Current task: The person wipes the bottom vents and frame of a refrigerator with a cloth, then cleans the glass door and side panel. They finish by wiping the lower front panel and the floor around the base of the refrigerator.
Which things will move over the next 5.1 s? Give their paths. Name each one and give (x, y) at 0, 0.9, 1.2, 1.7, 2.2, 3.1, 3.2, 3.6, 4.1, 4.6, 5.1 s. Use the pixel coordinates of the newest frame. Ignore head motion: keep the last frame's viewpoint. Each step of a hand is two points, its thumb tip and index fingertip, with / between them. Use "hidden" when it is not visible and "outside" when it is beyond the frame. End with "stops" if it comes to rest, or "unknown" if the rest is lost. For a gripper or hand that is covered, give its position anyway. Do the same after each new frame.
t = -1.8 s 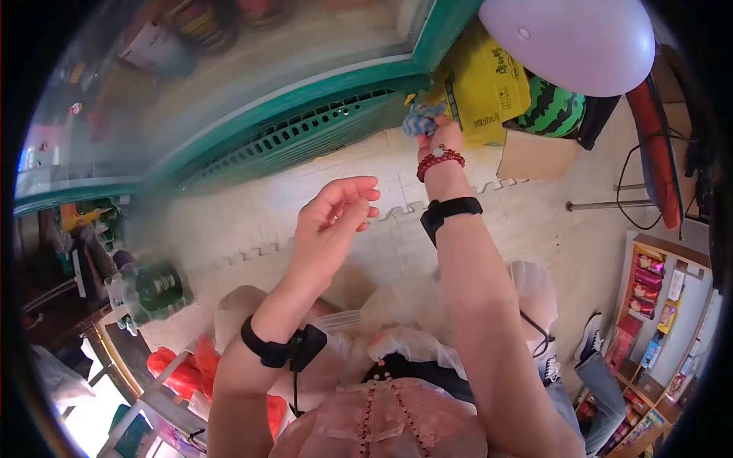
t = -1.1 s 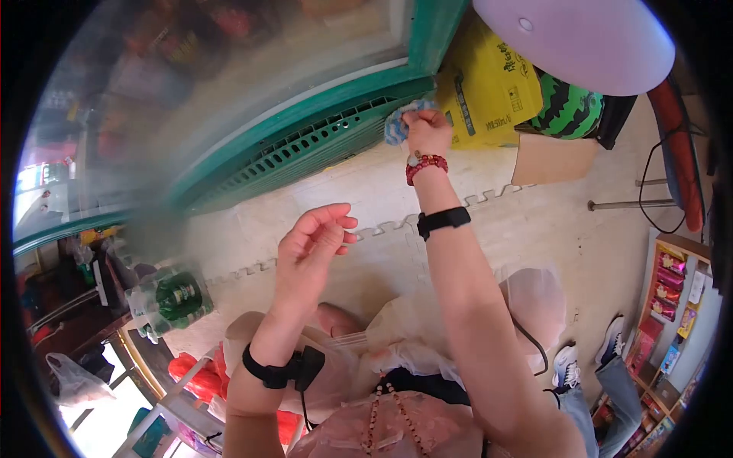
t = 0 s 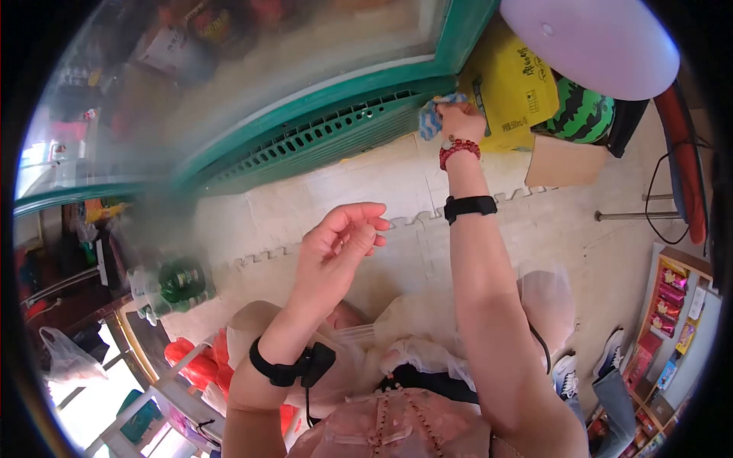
blue patterned cleaning cloth: (434, 116) (426, 135) (426, 132) (428, 125) (427, 123) (425, 121) (425, 120) (428, 118) (421, 122) (430, 112) (422, 121)
left hand: (371, 225)/(379, 209) (389, 231)/(398, 218) (376, 241)/(387, 225) (379, 247)/(388, 229) (380, 243)/(389, 224) (381, 265)/(391, 247) (381, 266)/(391, 246) (382, 261)/(391, 241) (389, 264)/(398, 244) (382, 273)/(392, 253) (388, 272)/(395, 251)
right hand: (436, 108)/(445, 109) (436, 115)/(428, 110) (437, 117)/(428, 107) (439, 116)/(432, 106) (439, 115)/(431, 103) (440, 115)/(433, 101) (439, 116)/(430, 102) (436, 116)/(428, 103) (439, 117)/(431, 103) (438, 106)/(429, 95) (437, 115)/(430, 102)

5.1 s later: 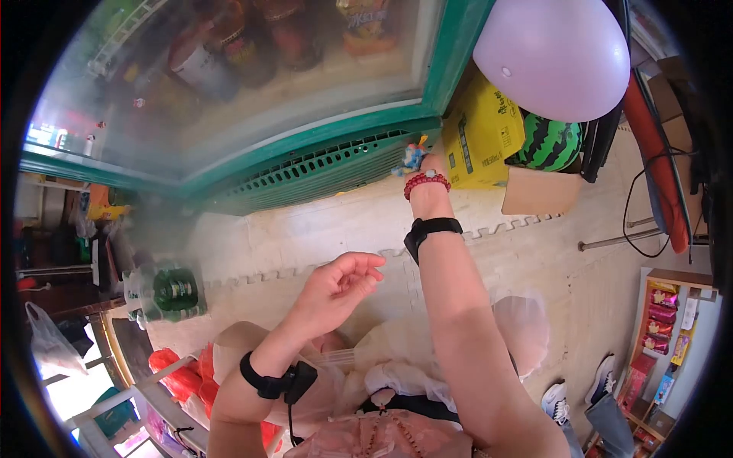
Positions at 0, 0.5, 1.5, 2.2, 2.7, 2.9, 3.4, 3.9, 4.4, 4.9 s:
left hand: (373, 279)/(380, 262) (367, 281)/(373, 263) (366, 284)/(375, 266) (374, 287)/(381, 268) (381, 287)/(391, 266) (377, 290)/(385, 268) (382, 297)/(391, 276) (375, 298)/(385, 275) (369, 303)/(378, 279) (369, 299)/(379, 276)

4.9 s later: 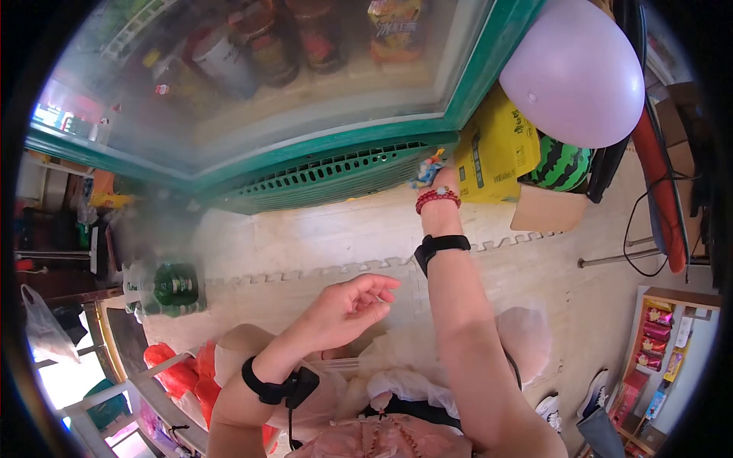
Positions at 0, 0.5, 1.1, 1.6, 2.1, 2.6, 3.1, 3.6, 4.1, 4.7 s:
blue patterned cleaning cloth: (428, 169) (436, 165) (459, 152) (450, 186) (457, 160) (450, 153) (466, 146) (463, 160) (438, 169) (435, 162)
left hand: (386, 307)/(396, 285) (384, 309)/(395, 287) (399, 307)/(410, 284) (401, 312)/(412, 289) (398, 314)/(408, 291) (398, 302)/(404, 282) (407, 297)/(414, 278) (395, 306)/(404, 286) (399, 310)/(409, 289) (399, 296)/(405, 279)
right hand: (442, 162)/(437, 154) (440, 158)/(435, 151) (456, 153)/(466, 154) (452, 180)/(457, 183) (462, 160)/(467, 159) (437, 161)/(444, 156) (462, 136)/(464, 133) (475, 159)/(480, 159) (442, 170)/(446, 172) (441, 154)/(449, 155)

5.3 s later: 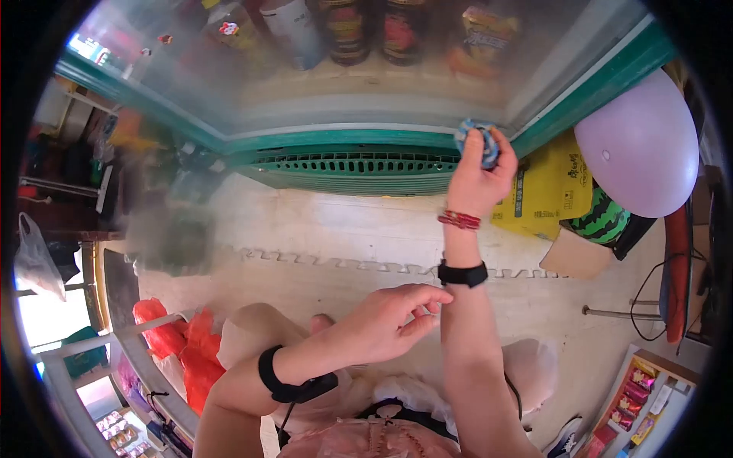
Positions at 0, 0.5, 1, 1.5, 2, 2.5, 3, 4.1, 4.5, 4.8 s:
blue patterned cleaning cloth: (478, 141) (460, 146) (449, 143) (446, 144) (443, 144) (442, 143) (431, 131) (441, 141) (444, 123) (304, 135)
left hand: (433, 320)/(444, 300) (383, 298)/(395, 280) (399, 302)/(412, 286) (401, 302)/(412, 285) (401, 317)/(414, 299) (403, 313)/(416, 295) (404, 312)/(417, 296) (411, 300)/(421, 283) (373, 286)/(387, 279) (342, 275)/(354, 268)
right hand: (475, 133)/(487, 136) (462, 141)/(472, 146) (451, 134)/(461, 141) (448, 132)/(458, 142) (446, 134)/(457, 144) (446, 132)/(456, 142) (435, 122)/(448, 132) (449, 129)/(463, 136) (424, 109)/(446, 112) (317, 146)/(310, 131)

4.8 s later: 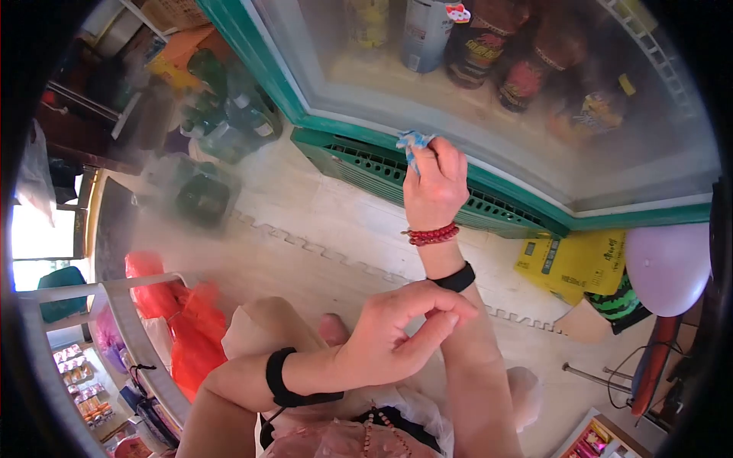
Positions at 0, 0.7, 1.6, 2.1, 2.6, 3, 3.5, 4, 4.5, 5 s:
blue patterned cleaning cloth: (413, 147) (442, 154) (449, 153) (448, 154) (559, 207) (390, 140) (440, 163) (534, 252) (520, 250) (529, 240)
left hand: (453, 318)/(468, 315) (467, 293)/(480, 287) (473, 315)/(489, 309) (476, 315)/(490, 308) (455, 309)/(469, 304) (464, 295)/(476, 285) (479, 304)/(492, 298) (502, 331)/(514, 326) (507, 340)/(513, 334) (502, 325)/(507, 321)
right hand: (421, 162)/(424, 147) (427, 142)/(450, 153) (428, 141)/(458, 154) (432, 144)/(455, 152) (556, 200)/(562, 206) (399, 158)/(399, 143) (439, 167)/(447, 158) (546, 247)/(541, 259) (540, 239)/(534, 242) (540, 228)/(537, 232)

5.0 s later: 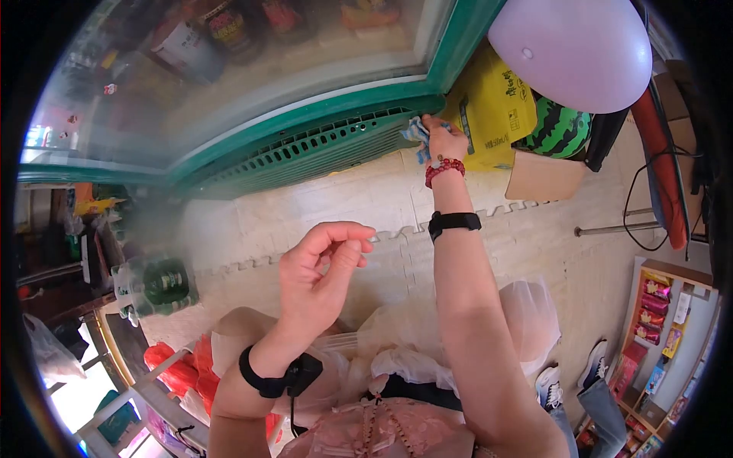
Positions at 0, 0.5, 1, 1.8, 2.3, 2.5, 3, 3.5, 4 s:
left hand: (355, 243)/(364, 234) (352, 247)/(363, 241) (349, 233)/(360, 226) (382, 251)/(390, 244) (376, 271)/(387, 263) (372, 264)/(384, 258) (379, 258)/(390, 251) unknown

